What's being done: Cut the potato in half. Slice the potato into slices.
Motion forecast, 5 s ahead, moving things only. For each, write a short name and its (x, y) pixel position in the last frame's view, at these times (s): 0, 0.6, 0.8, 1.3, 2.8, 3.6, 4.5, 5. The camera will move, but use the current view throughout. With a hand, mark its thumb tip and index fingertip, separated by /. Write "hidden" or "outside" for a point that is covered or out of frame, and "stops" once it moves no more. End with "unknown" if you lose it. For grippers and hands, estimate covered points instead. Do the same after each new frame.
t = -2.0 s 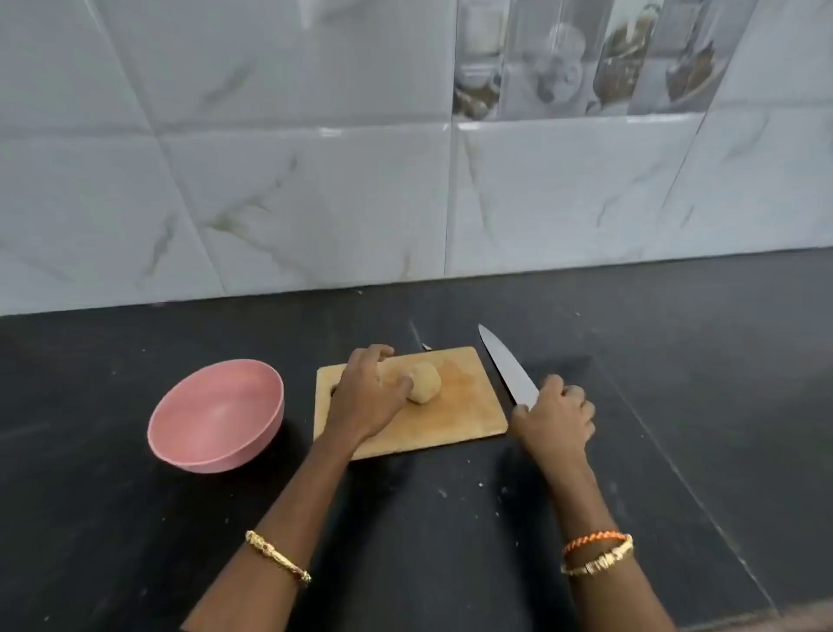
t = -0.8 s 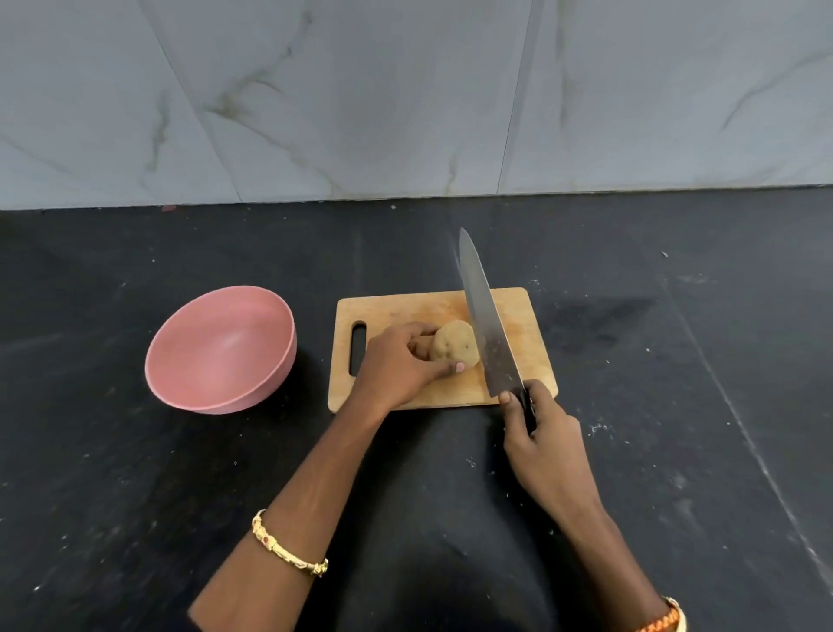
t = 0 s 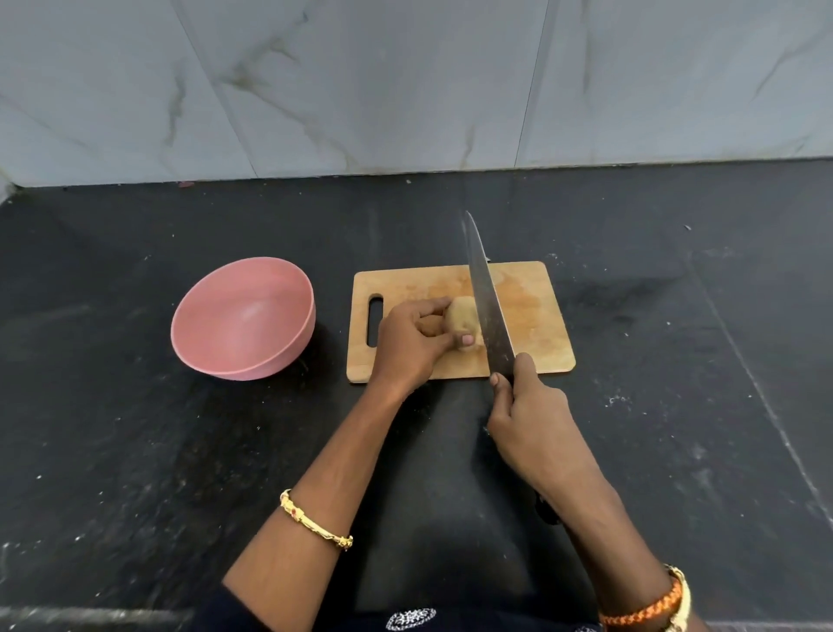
kitchen knife with black handle: (498, 349) (476, 330) (475, 331) (467, 369) (492, 345) (473, 343) (507, 386) (480, 333)
potato: (463, 322) (461, 319) (460, 320) (444, 312) (441, 334) stops
left hand: (474, 337)/(452, 298) (473, 330)/(449, 298) (474, 330)/(449, 298) (455, 326)/(443, 294) (452, 366)/(437, 305) stops
right hand: (494, 369)/(504, 387) (468, 373)/(474, 353) (466, 376)/(470, 353) (468, 416)/(470, 395) (496, 353)/(493, 379) (471, 357)/(473, 368) (504, 393)/(502, 407) (475, 340)/(474, 348)

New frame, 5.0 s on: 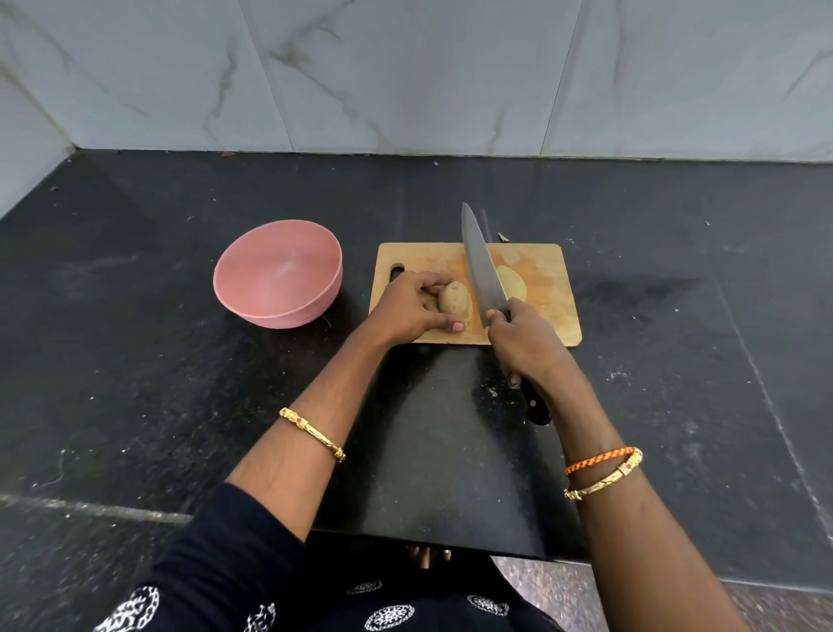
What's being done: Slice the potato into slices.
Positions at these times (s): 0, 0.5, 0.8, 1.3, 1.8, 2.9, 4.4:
kitchen knife with black handle: (493, 302) (485, 308) (485, 330) (489, 356) (494, 311) (509, 336) (479, 309)
right hand: (488, 307)/(486, 317) (480, 317)/(485, 327) (477, 336)/(482, 344) (488, 370)/(492, 378) (492, 314)/(489, 328) (507, 347)/(508, 364) (473, 317)/(474, 327)

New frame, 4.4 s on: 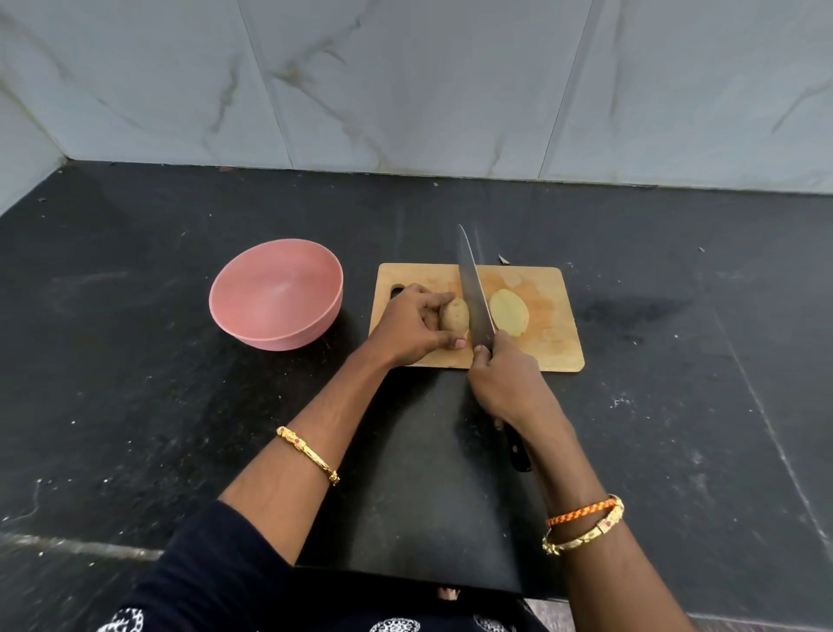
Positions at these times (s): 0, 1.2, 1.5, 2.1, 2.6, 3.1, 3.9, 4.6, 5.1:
kitchen knife with black handle: (483, 334) (492, 338) (488, 334) (480, 362) (496, 342) (483, 330) (489, 383) (494, 365) (475, 347)
left hand: (465, 346)/(450, 293) (465, 348)/(448, 301) (466, 348)/(449, 300) (463, 347)/(447, 298) (467, 346)/(448, 299) (463, 348)/(446, 302) (463, 346)/(453, 295) (453, 339)/(445, 302) (449, 344)/(434, 299)
right hand: (477, 342)/(478, 352) (493, 345)/(484, 357) (484, 339)/(483, 353) (472, 379)/(481, 380) (493, 345)/(492, 355) (475, 337)/(479, 346) (486, 395)/(486, 408) (493, 375)/(492, 385) (472, 351)/(467, 364)

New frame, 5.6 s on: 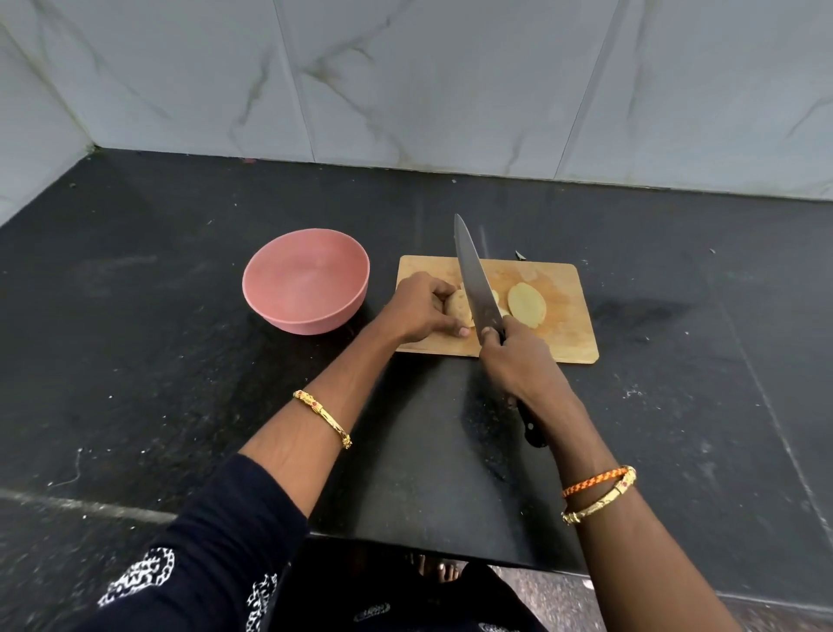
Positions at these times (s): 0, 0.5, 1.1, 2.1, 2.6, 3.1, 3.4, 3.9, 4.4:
kitchen knife with black handle: (488, 319) (483, 350) (493, 334) (489, 366) (488, 336) (473, 314) (489, 357) (488, 340) (469, 318)
right hand: (487, 323)/(481, 332) (482, 365)/(484, 372) (494, 340)/(486, 353) (486, 378)/(486, 391) (485, 347)/(484, 364) (465, 329)/(469, 329) (486, 371)/(488, 383) (483, 352)/(483, 368) (462, 328)/(466, 333)

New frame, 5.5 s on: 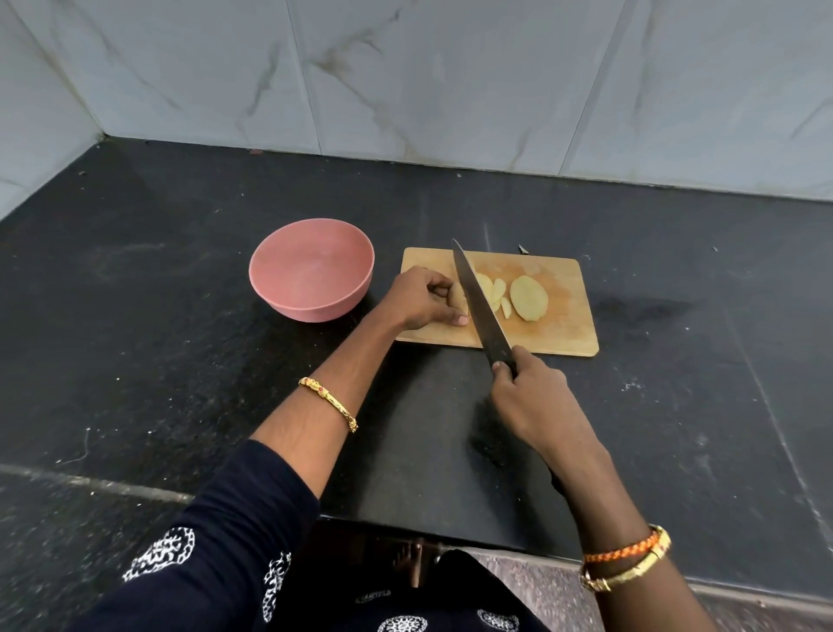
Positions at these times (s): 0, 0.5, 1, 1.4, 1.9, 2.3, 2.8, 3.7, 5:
kitchen knife with black handle: (496, 347) (494, 338) (510, 342) (486, 326) (489, 366) (487, 323) (482, 347) (473, 347) (469, 328)
left hand: (467, 324)/(454, 288) (469, 321)/(456, 289) (453, 326)/(433, 291) (466, 330)/(446, 295) (472, 333)/(445, 292) (459, 333)/(444, 288) (462, 332)/(448, 298) (463, 332)/(447, 289) (461, 332)/(444, 298)
right hand: (494, 358)/(490, 368) (491, 350)/(488, 360) (512, 353)/(505, 370) (486, 331)/(479, 349) (489, 377)/(488, 389) (485, 331)/(482, 346) (480, 359)/(485, 369) (474, 363)/(477, 368) (463, 337)/(466, 346)

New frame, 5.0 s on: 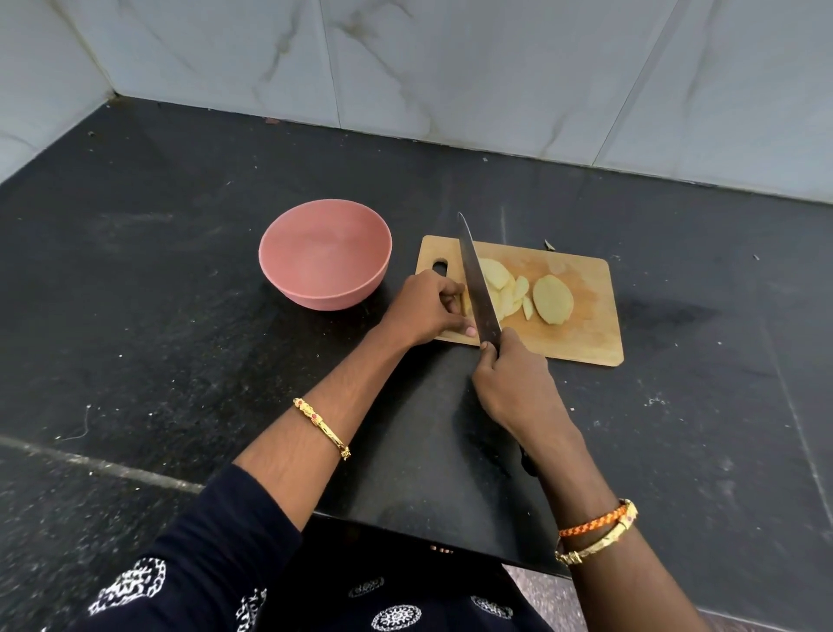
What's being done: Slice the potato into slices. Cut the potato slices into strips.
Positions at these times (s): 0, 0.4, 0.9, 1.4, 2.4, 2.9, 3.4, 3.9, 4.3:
kitchen knife with black handle: (488, 328) (483, 331) (532, 373) (546, 337) (550, 337) (605, 268) (626, 239) (582, 287) (543, 331)
potato: (467, 305) (466, 304) (455, 294) (470, 296) (468, 297) (484, 301) (523, 295) (493, 306) (492, 304)
potato half: (553, 300) (553, 300) (553, 300) (553, 300) (553, 300) (553, 297) (590, 271) (603, 269) (603, 269)
pile of potato slices: (505, 289) (505, 289) (505, 289) (505, 289) (505, 289) (505, 289) (552, 274) stops
left hand: (478, 331)/(462, 292) (467, 330)/(465, 305) (470, 325)/(450, 258) (482, 317)/(465, 262) (470, 309)/(474, 289) (486, 311)/(487, 288) (530, 303)/(527, 278) (501, 311)/(499, 286) (506, 313)/(508, 288)
right hand: (482, 338)/(483, 347) (478, 346)/(481, 348) (531, 383)/(526, 402) (549, 356)/(564, 357) (553, 345)/(546, 369) (547, 292)/(588, 293) (578, 268)/(610, 258) (586, 290)/(575, 320) (547, 345)/(551, 379)

